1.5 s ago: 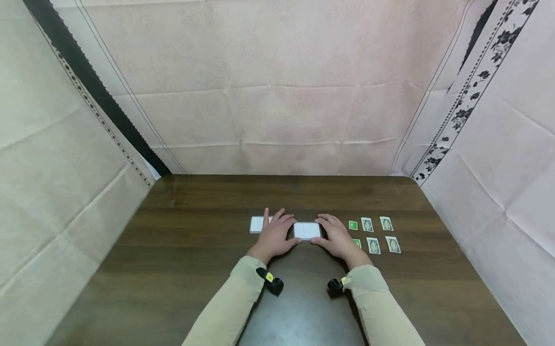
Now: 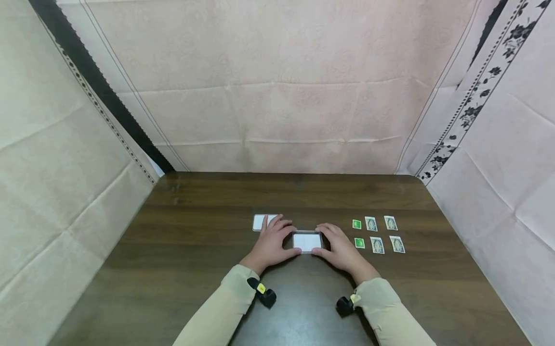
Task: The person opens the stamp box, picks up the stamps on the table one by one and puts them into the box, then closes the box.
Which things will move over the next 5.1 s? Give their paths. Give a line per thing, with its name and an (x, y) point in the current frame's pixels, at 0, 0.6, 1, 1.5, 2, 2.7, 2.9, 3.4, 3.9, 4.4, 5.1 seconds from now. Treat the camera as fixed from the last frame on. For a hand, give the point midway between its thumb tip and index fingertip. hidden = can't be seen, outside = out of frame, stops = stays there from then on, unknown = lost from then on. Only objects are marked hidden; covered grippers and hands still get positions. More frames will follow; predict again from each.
clear plastic lid: (307, 241) (306, 224) (305, 220) stops
clear case with white insert: (265, 222) (265, 222) (265, 222) (265, 222) (265, 222) (265, 222) (265, 222) (272, 223) (266, 222) (248, 222) (224, 221)
left hand: (297, 239) (296, 223) (295, 218) (296, 215) (294, 214) (286, 213) (282, 216) (278, 220) (271, 226) (252, 225) (230, 224)
right hand: (311, 239) (311, 223) (309, 218) (310, 215) (309, 215) (313, 212) (314, 214) stops

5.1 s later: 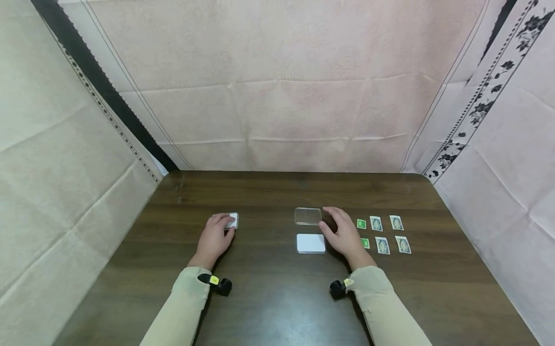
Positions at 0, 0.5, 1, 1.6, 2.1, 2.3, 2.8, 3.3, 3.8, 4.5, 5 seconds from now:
clear case with white insert: (226, 221) (240, 209) (249, 201) stops
left hand: (233, 223) (247, 212) (258, 206) (265, 209) (291, 235) (299, 237) (301, 242) (299, 238) (299, 238) unknown
right hand: (320, 215) (320, 215) (320, 215) (321, 218) (315, 231) (313, 233) (311, 241) (310, 239) (331, 221) (360, 221) (361, 222)

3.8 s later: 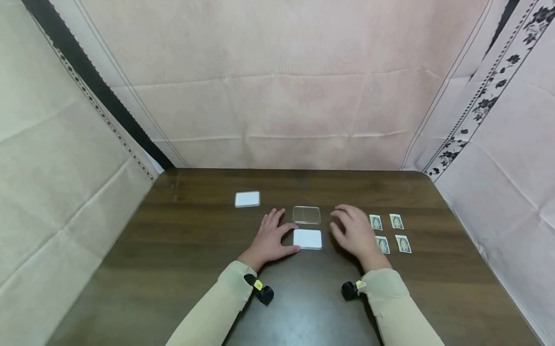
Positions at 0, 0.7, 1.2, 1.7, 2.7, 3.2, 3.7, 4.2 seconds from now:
right hand: (329, 220) (360, 220) stops

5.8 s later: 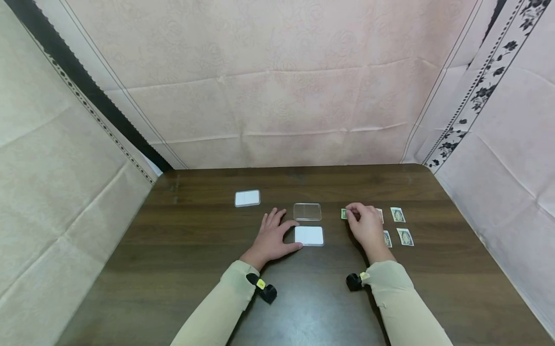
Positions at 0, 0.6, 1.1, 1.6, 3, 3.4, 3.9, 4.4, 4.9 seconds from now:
small green stamp: (345, 213) (320, 220) (308, 225) (302, 233) stops
right hand: (345, 211) (320, 217) (308, 222) (301, 229) (299, 233) (300, 234) (301, 230) (307, 228) (333, 217)

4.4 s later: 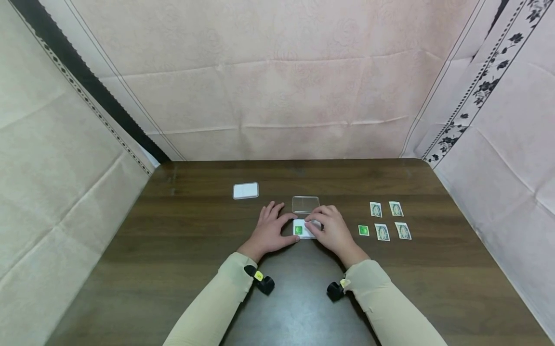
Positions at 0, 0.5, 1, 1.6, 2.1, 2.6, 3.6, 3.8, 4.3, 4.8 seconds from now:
white-bordered portrait stamp: (376, 210) (376, 210) (376, 210) (376, 210) (376, 208) (377, 207) (369, 201) (364, 202) (348, 206) (330, 211)
right hand: (305, 222) (331, 211) (378, 204) (376, 205) (375, 205) (377, 204) (375, 197) (370, 197) (352, 201) (333, 205)

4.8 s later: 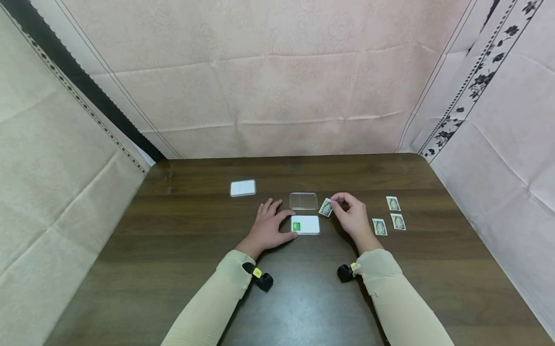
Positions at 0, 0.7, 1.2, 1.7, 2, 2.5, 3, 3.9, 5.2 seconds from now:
white-bordered portrait stamp: (327, 208) (321, 210) (311, 216) (309, 222) stops
right hand: (331, 201) (323, 203) (312, 209) (308, 214) stops

